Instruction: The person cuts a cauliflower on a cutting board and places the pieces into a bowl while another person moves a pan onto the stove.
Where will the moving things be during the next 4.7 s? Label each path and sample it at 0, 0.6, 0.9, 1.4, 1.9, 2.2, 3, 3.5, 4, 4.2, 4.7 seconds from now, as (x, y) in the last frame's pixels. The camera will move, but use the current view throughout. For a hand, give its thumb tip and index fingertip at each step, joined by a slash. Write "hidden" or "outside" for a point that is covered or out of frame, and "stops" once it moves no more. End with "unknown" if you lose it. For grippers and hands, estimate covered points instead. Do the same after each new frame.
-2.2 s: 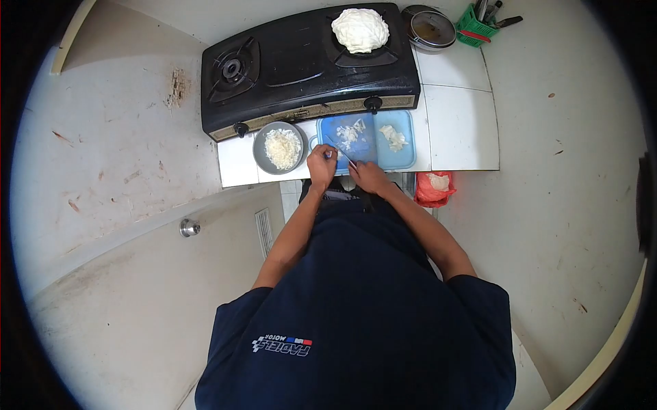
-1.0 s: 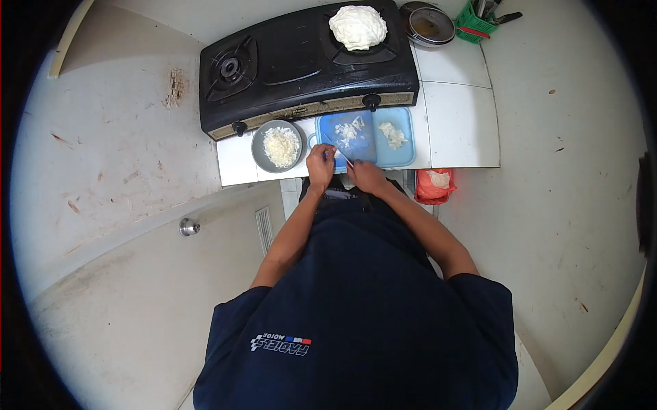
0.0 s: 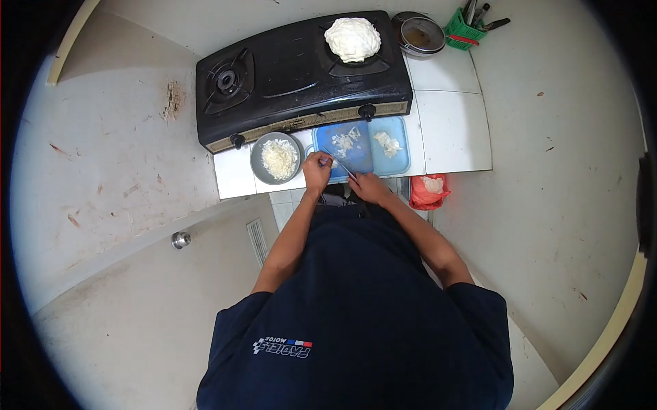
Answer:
kitchen knife with dark red handle: (344, 168) (343, 166) (344, 166) (344, 167) (341, 164) (348, 165) (346, 163) (358, 168) (382, 169) stops
small cauliflower piece: (334, 163) (333, 162) (332, 161) (335, 160) (335, 161) (335, 161) (340, 164) (338, 162) (369, 180) (367, 175) (352, 160)
left hand: (331, 158)/(328, 158) (330, 158)/(328, 157) (329, 158)/(329, 158) (332, 156)/(332, 155) (331, 157)/(332, 155) (331, 157)/(333, 155) (336, 157)/(337, 156) (342, 168)/(338, 153) (368, 190)/(392, 165) (366, 185)/(392, 161) (354, 168)/(362, 134)
right hand: (348, 181)/(357, 182) (344, 180)/(355, 181) (345, 178)/(356, 181) (345, 182)/(353, 186) (340, 176)/(348, 181) (347, 178)/(356, 183) (346, 175)/(354, 181) (359, 182)/(368, 184) (391, 185)/(398, 182) (395, 187)/(401, 182) (389, 184)/(396, 183)

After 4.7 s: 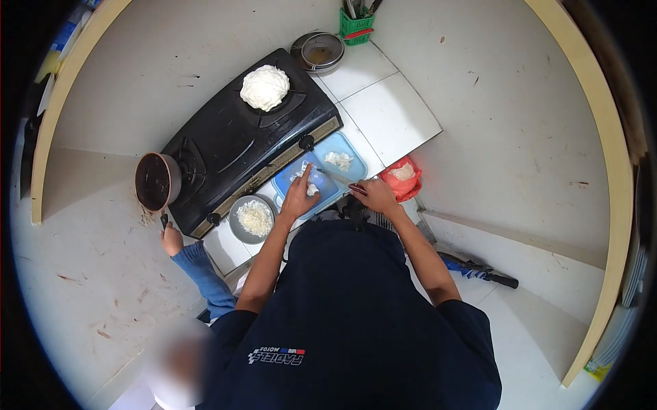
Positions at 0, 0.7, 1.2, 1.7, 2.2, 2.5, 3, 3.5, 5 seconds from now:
kitchen knife with dark red handle: (343, 180) (332, 186) stops
left hand: (317, 196)/(309, 164) (322, 189)/(319, 180) stops
right hand: (353, 193)/(360, 189) (337, 200)/(345, 200) stops

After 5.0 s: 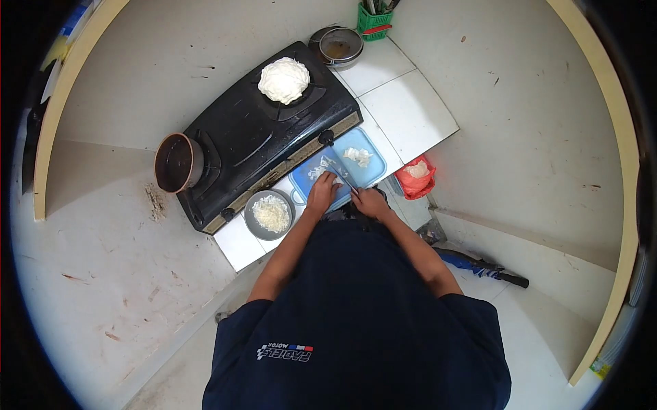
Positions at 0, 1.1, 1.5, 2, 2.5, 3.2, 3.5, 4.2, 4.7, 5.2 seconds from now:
kitchen knife with dark red handle: (347, 180) (357, 182) (346, 191) (337, 184) (346, 185) (343, 192) (340, 192) (335, 193) stops
small cauliflower piece: (338, 181) (329, 182) (315, 191) (317, 198) stops
left hand: (340, 185)/(337, 176) (334, 186)/(330, 182) (315, 189)/(313, 191) (315, 195)/(313, 198) (319, 194)/(311, 196) (324, 198)/(319, 192) stops
right hand: (351, 195)/(359, 197) (364, 200)/(370, 200) (355, 202)/(361, 199) (350, 191)/(356, 183) (360, 193)/(366, 187) (352, 199)/(361, 193) (352, 199)/(360, 193) (345, 200)/(353, 194) stops

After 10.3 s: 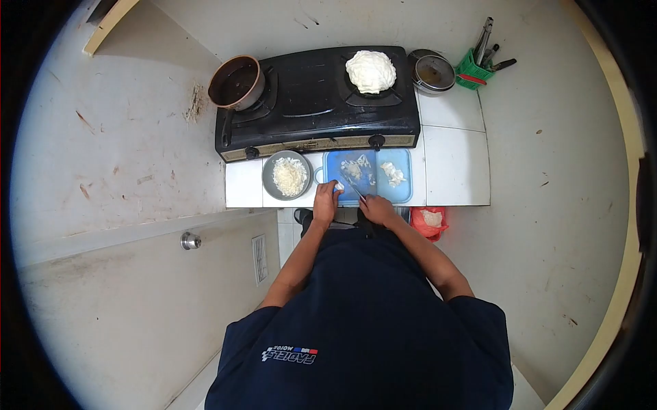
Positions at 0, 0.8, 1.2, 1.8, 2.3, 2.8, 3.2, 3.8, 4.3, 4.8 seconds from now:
kitchen knife with dark red handle: (356, 190) (353, 196) (354, 191) (346, 191) (351, 194) (348, 192) (360, 188) (377, 189) (419, 176) (417, 173)
left hand: (340, 191)/(337, 183) (340, 191)/(336, 182) (342, 190)/(336, 183) (340, 191)/(336, 183) (341, 191)/(335, 183) (342, 192)/(335, 184) (342, 192)/(336, 181) (348, 195)/(360, 172) (339, 186)/(334, 170) (335, 187)/(323, 178)
right hand: (359, 203)/(367, 203) (357, 206)/(365, 207) (355, 202)/(364, 203) (350, 201)/(358, 201) (353, 206)/(361, 206) (348, 202)/(356, 203) (364, 198)/(373, 198) (391, 200)/(396, 196) (413, 191)/(419, 196) (408, 197)/(415, 192)

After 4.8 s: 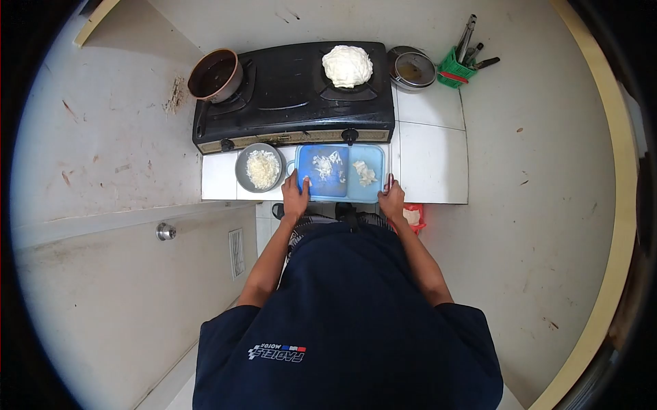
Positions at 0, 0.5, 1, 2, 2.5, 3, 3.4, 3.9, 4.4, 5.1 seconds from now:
kitchen knife with dark red handle: (391, 169) (419, 174) (420, 176) (350, 189) (358, 181) (363, 175) (359, 182) (354, 180) (359, 183) (352, 182)
blue plastic cutting board: (341, 172) (366, 178) (367, 171) stops
small cauliflower piece: (308, 181) (338, 187) (339, 179) (331, 168) (328, 167) (344, 172) stops
left hand: (306, 181)/(295, 171) (333, 190)/(324, 176) (328, 188)/(326, 173) (331, 170)/(329, 166) (326, 163)/(326, 162) (341, 164)/(338, 161) (343, 175)/(346, 168) stops
right hand: (381, 192)/(388, 188) (409, 195)/(414, 194) (411, 189)/(415, 193) (355, 208)/(363, 206) (363, 192)/(370, 189) (370, 189)/(376, 189) (362, 196)/(369, 197) (353, 193)/(363, 194) (358, 197)/(367, 199) (353, 194)/(363, 195)

